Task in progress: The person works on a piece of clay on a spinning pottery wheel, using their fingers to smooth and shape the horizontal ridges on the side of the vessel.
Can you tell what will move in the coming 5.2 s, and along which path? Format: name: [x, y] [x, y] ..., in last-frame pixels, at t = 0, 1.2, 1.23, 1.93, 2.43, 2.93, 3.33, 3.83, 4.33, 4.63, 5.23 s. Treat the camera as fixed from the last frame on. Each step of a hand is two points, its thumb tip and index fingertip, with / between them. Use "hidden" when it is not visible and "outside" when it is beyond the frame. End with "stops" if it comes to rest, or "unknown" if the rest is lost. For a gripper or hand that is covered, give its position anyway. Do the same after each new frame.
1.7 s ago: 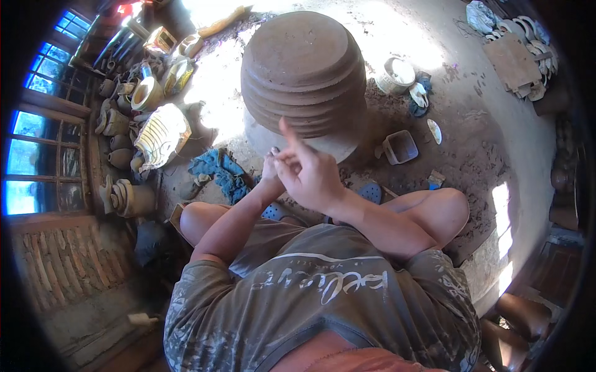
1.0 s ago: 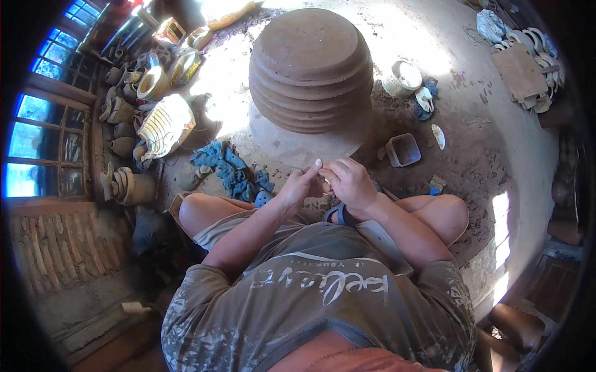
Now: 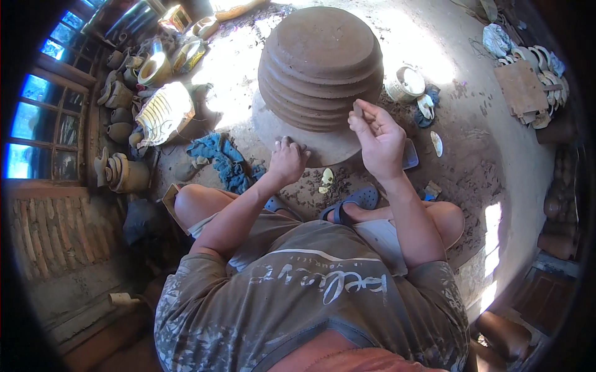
round pottery wheel: [315, 145] [312, 148] [311, 147] [299, 143] [303, 143] [303, 139] [306, 144] stops
small lump of clay: [291, 144] hidden hidden hidden hidden hidden [316, 177] [317, 166] [258, 17] [273, 21] [273, 21]
left hand: [306, 153]/[294, 148] [274, 158]/[266, 135] [274, 157]/[266, 135] [324, 175]/[318, 165] [329, 176]/[323, 167] [317, 168]/[311, 161] [316, 159]/[313, 188] [328, 166]/[328, 176] [286, 20]/[258, 7] [299, 20]/[280, 0] [296, 24]/[280, 1]
right hand: [353, 116]/[355, 106] [375, 94]/[382, 97] [385, 91]/[389, 93] [345, 118]/[367, 88] [373, 100]/[377, 89] [324, 154]/[325, 142] [318, 186]/[324, 180] [332, 175]/[332, 166] [344, 122]/[348, 117] [336, 114]/[344, 113] [366, 99]/[375, 102]

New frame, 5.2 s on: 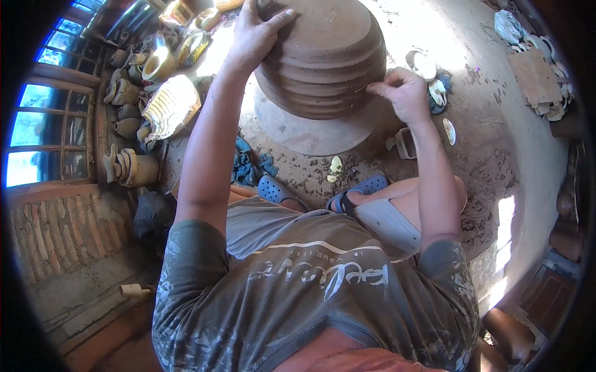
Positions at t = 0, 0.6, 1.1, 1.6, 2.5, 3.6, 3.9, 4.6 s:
round pottery wheel: [315, 134] [315, 134] [315, 134] [315, 134] [315, 134] [325, 122] [318, 121] [326, 124]
small lump of clay: [267, 9] [255, 19] [253, 21] [251, 22] [342, 177] hidden hidden hidden
left hand: [291, 10]/outside [279, 17]/[259, 13] [275, 19]/[256, 12] [255, 17]/[249, 18] [351, 174]/[350, 183] [283, 147]/[283, 130] [268, 138]/[271, 119] [269, 136]/[270, 118]
right hand: [372, 85]/[382, 89] [364, 99]/[378, 76] [298, 142]/[310, 112] [372, 108]/[373, 101] [354, 187]/[356, 178] [440, 299]/[440, 301] [419, 299]/[420, 299] [434, 291]/[435, 293]

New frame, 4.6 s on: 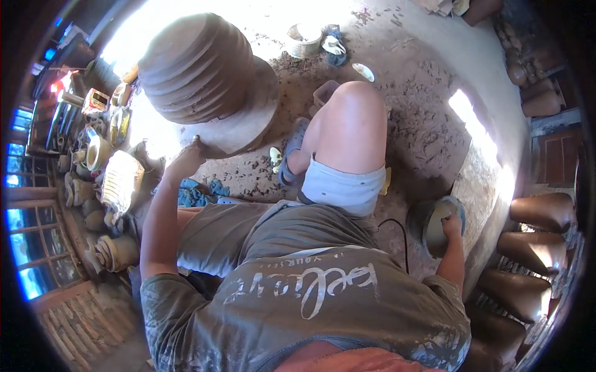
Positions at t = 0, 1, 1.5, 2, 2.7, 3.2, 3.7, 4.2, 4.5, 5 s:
round pottery wheel: [242, 123] [244, 125] [245, 118] [244, 122] [245, 125] [181, 133] stops
left hand: [201, 160]/[196, 145] [204, 165]/[197, 150] [201, 169]/[197, 167] [200, 171]/[196, 170] [212, 156]/[206, 155] [153, 152]/[151, 149] [167, 223]/[173, 214] [228, 263]/[234, 256] [195, 224]/[203, 214] [204, 263]/[214, 255]
right hand: [442, 219]/[445, 220] [442, 175]/[443, 173] [396, 162]/[396, 159] [373, 166]/[377, 166] [384, 173]/[384, 171] [431, 117]/[438, 108] [394, 41]/[393, 32] [344, 46]/[346, 44] [371, 52]/[375, 49] [355, 49]/[349, 44]

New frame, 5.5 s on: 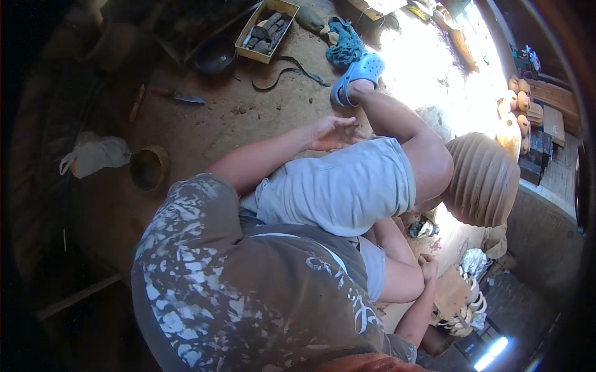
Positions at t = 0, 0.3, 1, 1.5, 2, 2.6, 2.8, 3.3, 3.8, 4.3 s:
small lump of clay: hidden hidden hidden hidden hidden hidden hidden [445, 248] [442, 216] [491, 133]
left hand: [354, 119]/[358, 129] [363, 111]/[368, 118] [359, 116]/[364, 125] [351, 133]/[353, 143] [431, 175]/[424, 166] [438, 278]/[421, 265] [445, 277]/[426, 265] [454, 255]/[438, 245] [446, 224]/[433, 220] [497, 143]/[489, 135]
right hand: [419, 257]/[419, 255] [426, 263]/[425, 263] [424, 268]/[422, 272] [440, 265]/[436, 268] [466, 262]/[470, 255] [426, 274]/[442, 274] [432, 272]/[446, 271] [441, 252]/[450, 252] [437, 226]/[442, 226] [453, 224]/[458, 225]

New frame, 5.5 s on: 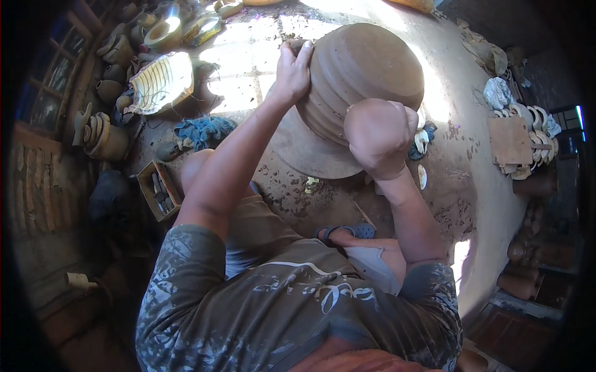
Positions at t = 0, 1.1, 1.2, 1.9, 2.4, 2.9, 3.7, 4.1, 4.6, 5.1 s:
small lump of clay: [296, 46] [294, 48] [293, 48] [292, 69] [331, 157] [346, 151] [286, 52] [275, 43] [277, 54] [281, 66]
left hand: [308, 42]/[302, 46] [302, 43]/[300, 49] [301, 44]/[299, 49] [303, 64]/[291, 65] [343, 155]/[333, 167] [353, 155]/[348, 153] [300, 51]/[294, 49] [284, 60]/[280, 37] [289, 57]/[286, 48] [290, 61]/[285, 59]
right hand: [356, 114]/[356, 112] [395, 129]/[398, 125] [393, 129]/[396, 125] [365, 118]/[367, 117] [343, 166]/[347, 153] [356, 165]/[361, 158] [381, 124]/[386, 125] [387, 121]/[390, 127] [385, 139]/[401, 115] [330, 153]/[336, 128]

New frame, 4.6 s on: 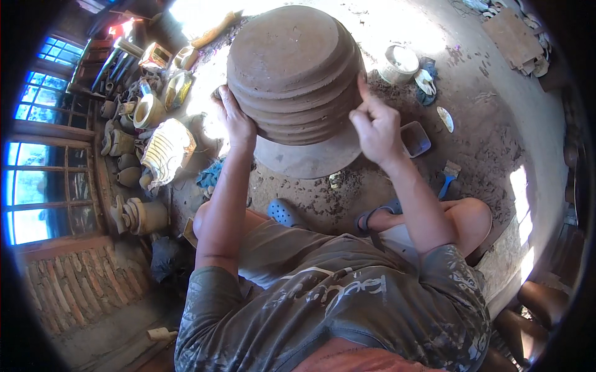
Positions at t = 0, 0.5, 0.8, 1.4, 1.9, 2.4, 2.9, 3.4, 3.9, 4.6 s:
large ridged clay pot: [295, 75] [297, 74] [296, 74] [299, 72] [276, 81] [276, 81] [276, 81] [298, 72] [290, 79] [294, 75]
small lump of clay: [218, 94] [226, 102] [219, 100] hidden hidden hidden hidden [242, 111] [238, 111] [230, 90]
left hand: [227, 91]/[224, 82] [225, 96]/[229, 92] [221, 94]/[229, 86] [230, 97]/[236, 96] [306, 135]/[310, 149] [307, 121]/[315, 120] [313, 129]/[322, 130] [255, 99]/[238, 98] [245, 99]/[234, 101] [235, 81]/[232, 83]
right hand: [356, 112]/[359, 77] [305, 156]/[294, 132] [368, 91]/[364, 78] [269, 187]/[268, 157] [311, 150]/[310, 140] [312, 130]/[309, 118] [321, 133]/[321, 127] [375, 134]/[373, 121] [324, 130]/[323, 129] [311, 122]/[309, 123]

